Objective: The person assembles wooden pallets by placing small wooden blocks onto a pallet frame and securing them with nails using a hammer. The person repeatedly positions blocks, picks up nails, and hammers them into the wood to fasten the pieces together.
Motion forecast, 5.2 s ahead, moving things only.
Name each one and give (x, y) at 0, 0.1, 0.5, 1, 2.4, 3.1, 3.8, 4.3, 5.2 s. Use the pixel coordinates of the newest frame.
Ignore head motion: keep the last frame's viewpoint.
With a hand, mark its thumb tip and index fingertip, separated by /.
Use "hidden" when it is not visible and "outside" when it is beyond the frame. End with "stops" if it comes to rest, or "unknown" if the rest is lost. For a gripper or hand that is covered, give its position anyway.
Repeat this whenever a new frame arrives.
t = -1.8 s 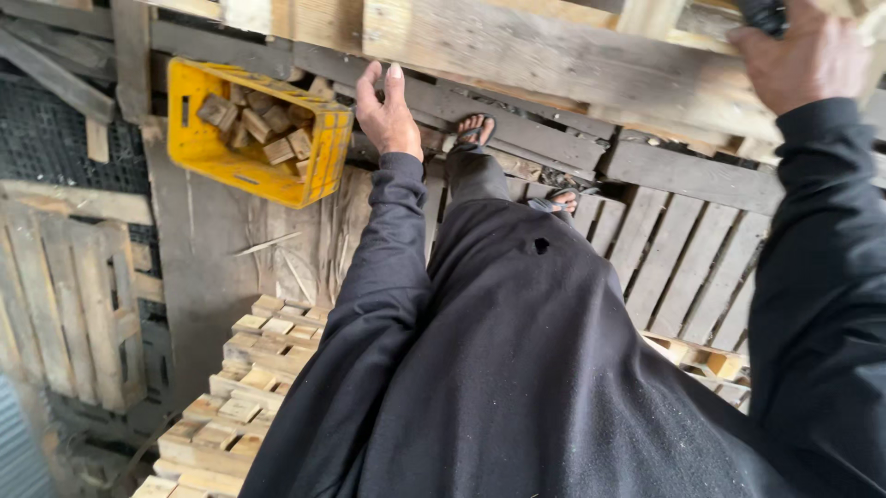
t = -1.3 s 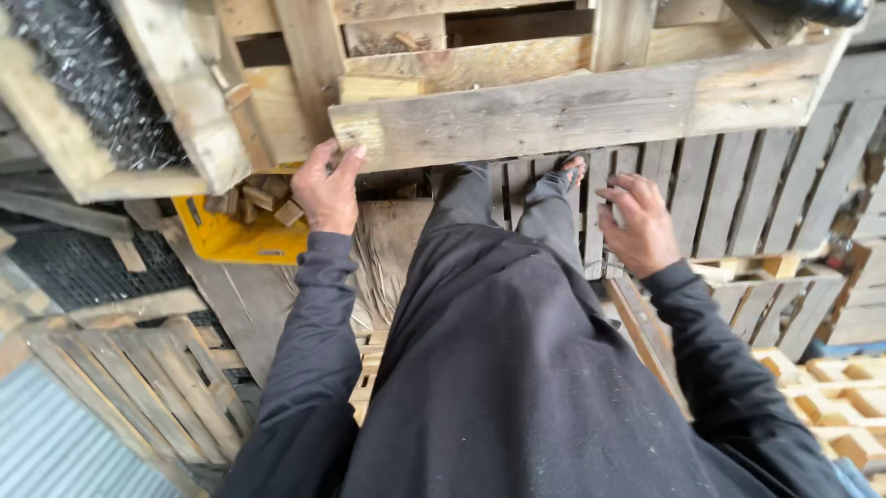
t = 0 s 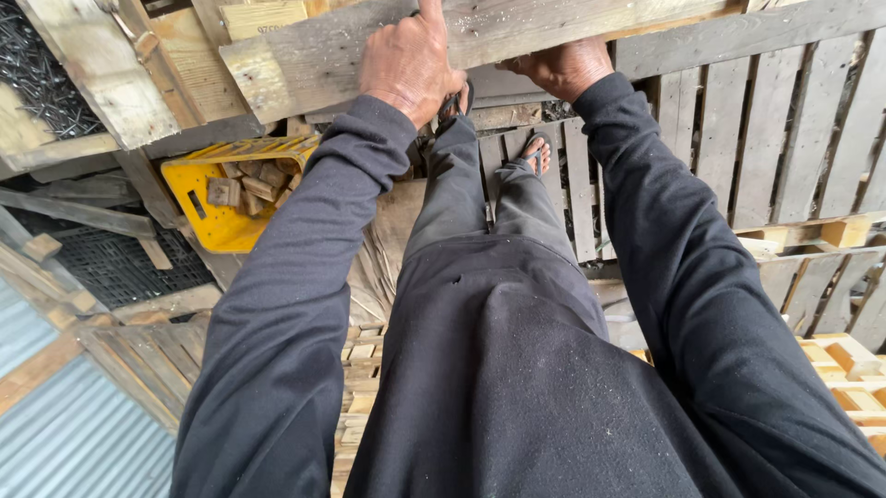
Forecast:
claw hammer with black grip: hidden hidden hidden hidden hidden (597, 111) (578, 119) (841, 372) hidden
weathered grey plank: (464, 35) (467, 33) (482, 37) (482, 40) (493, 16) stops
bunch of nails: hidden hidden hidden hidden (468, 131) outside hidden hidden hidden
left hand: (459, 71)/(424, 2) (459, 76)/outside (466, 81)/outside (475, 78)/outside (443, 110)/(457, 109) outside outside outside (253, 30)/outside
right hand: (499, 64)/(501, 33) (501, 64)/(504, 34) (510, 70)/(518, 34) (517, 71)/(524, 44) unknown

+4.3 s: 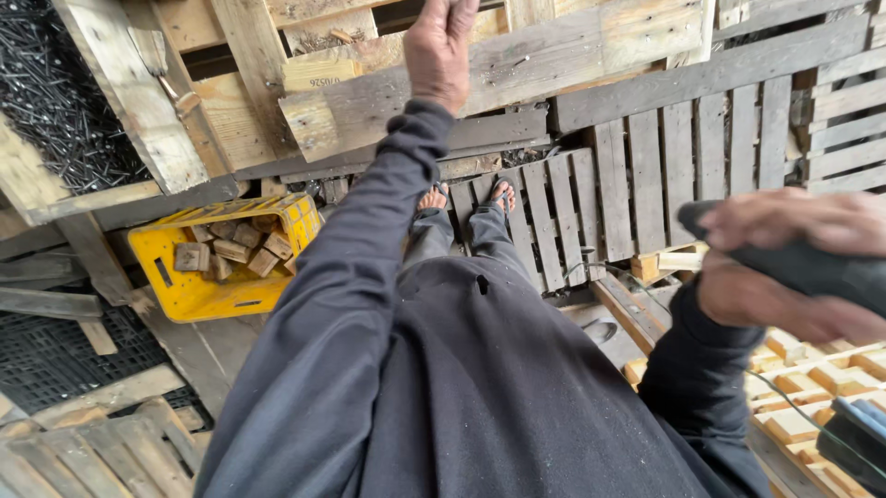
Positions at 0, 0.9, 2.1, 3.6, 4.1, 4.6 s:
claw hammer with black grip: (796, 260) hidden hidden outside stops
weathered grey plank: (505, 69) (505, 69) (505, 69) (561, 65) (548, 73) (551, 73)
left hand: outside (270, 96)/(291, 46) (282, 108)/(289, 107) (451, 143)/(430, 54) (458, 138)/(436, 48) (456, 137)/(439, 46)

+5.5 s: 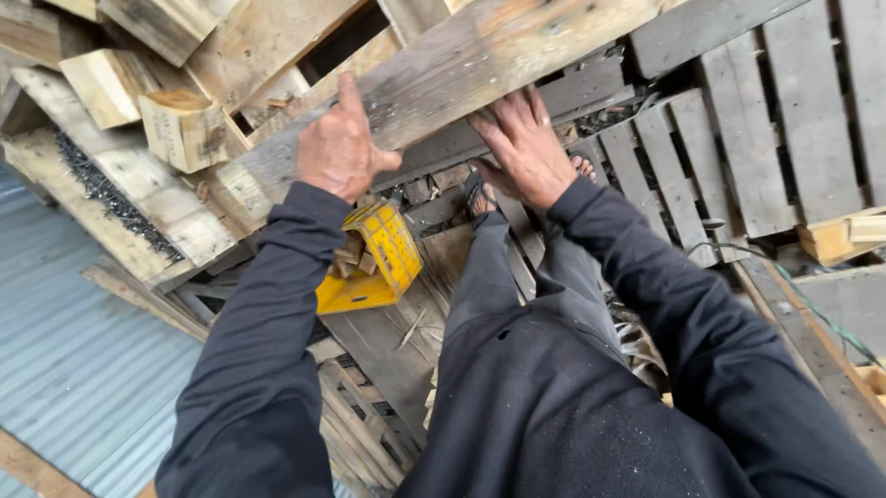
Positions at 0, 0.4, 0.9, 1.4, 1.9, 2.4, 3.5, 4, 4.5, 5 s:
claw hammer with black grip: hidden hidden hidden hidden hidden outside (575, 313) outside (617, 305) (492, 139)
weathered grey plank: (436, 83) (416, 98) (421, 99) (433, 88) (447, 70) (449, 61) (439, 55) (430, 56) (418, 61) (424, 66)
left hand: (405, 162)/(340, 75) (415, 148)/(352, 63) (419, 144)/(358, 60) (419, 146)/(363, 63) (428, 111)/(381, 51) (445, 92)/(399, 28) (436, 89)/(392, 18) (430, 67)/(393, 19) (442, 111)/(361, 13) (389, 81)/(343, 40)
right hand: (481, 167)/(472, 114) (431, 126)/(427, 84) (449, 137)/(453, 89) (452, 127)/(455, 89) (482, 121)/(477, 115) outside (525, 337)/(533, 259) outside/(446, 388) (648, 290)/(579, 267) (528, 194)/(551, 203)

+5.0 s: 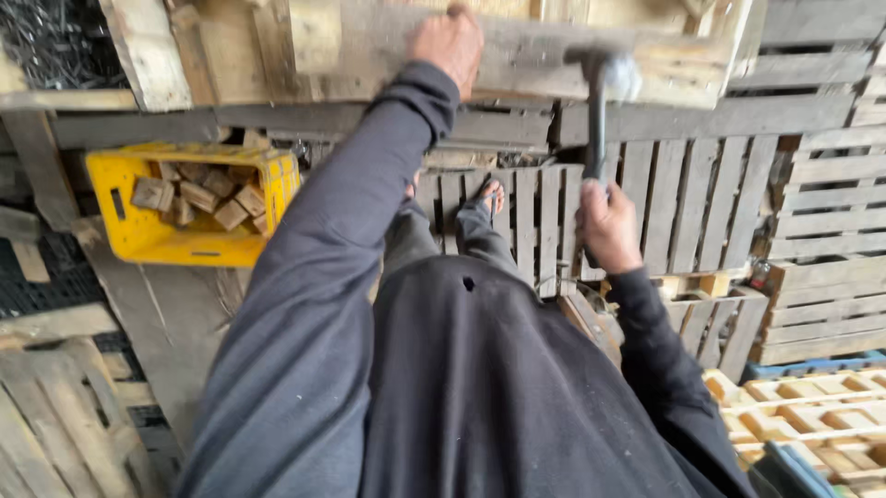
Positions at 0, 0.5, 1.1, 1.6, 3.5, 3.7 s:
claw hammer with black grip: (597, 131) (566, 136) (549, 145) (545, 148) (536, 186) (561, 153)
bunch of nails: hidden hidden (415, 131) (417, 147) hidden (453, 49)
left hand: (461, 49)/outside (468, 95)/(443, 36) (407, 103)/(425, 98) (409, 109)/(425, 113) unknown
right hand: (592, 181)/(591, 195) (557, 193)/(558, 201) (544, 190)/(541, 204) (529, 190)/(534, 202) (568, 223)/(580, 205) (557, 201)/(556, 209)

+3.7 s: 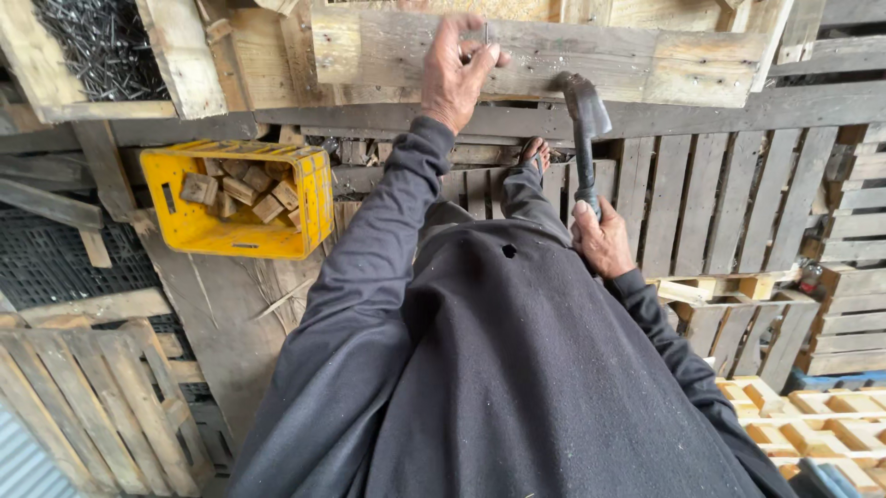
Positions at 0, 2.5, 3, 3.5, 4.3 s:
claw hammer with black grip: (584, 155) (756, 213) outside (590, 145) outside
weathered grey plank: (540, 58) hidden hidden (564, 59) (551, 51)
right hand: (578, 205)/(578, 212) (655, 169)/(644, 170) outside/(867, 205) (594, 182)/(595, 193) (722, 56)/(751, 30)

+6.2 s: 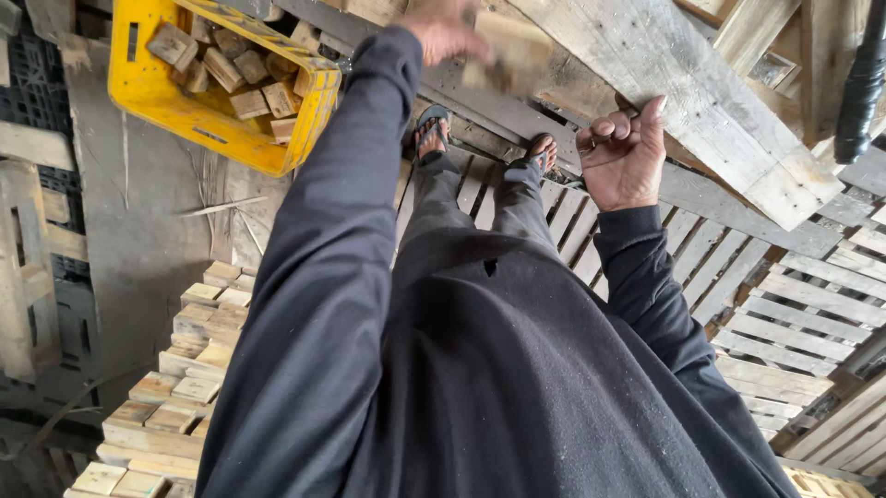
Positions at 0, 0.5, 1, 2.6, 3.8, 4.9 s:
weathered grey plank: (671, 76) (657, 80) (674, 74) (629, 105) (625, 103) (630, 95)
stamped wooden block: (509, 50) (500, 54) (527, 48) hidden hidden hidden
left hand: (499, 61)/(488, 40) (481, 86)/(472, 16) (518, 61)/(514, 38) unknown
right hand: (667, 99)/(636, 129) (647, 101)/(622, 128) (664, 79)/(634, 119) (491, 69)/(497, 42) (486, 67)/(500, 33) (493, 56)/(478, 24)

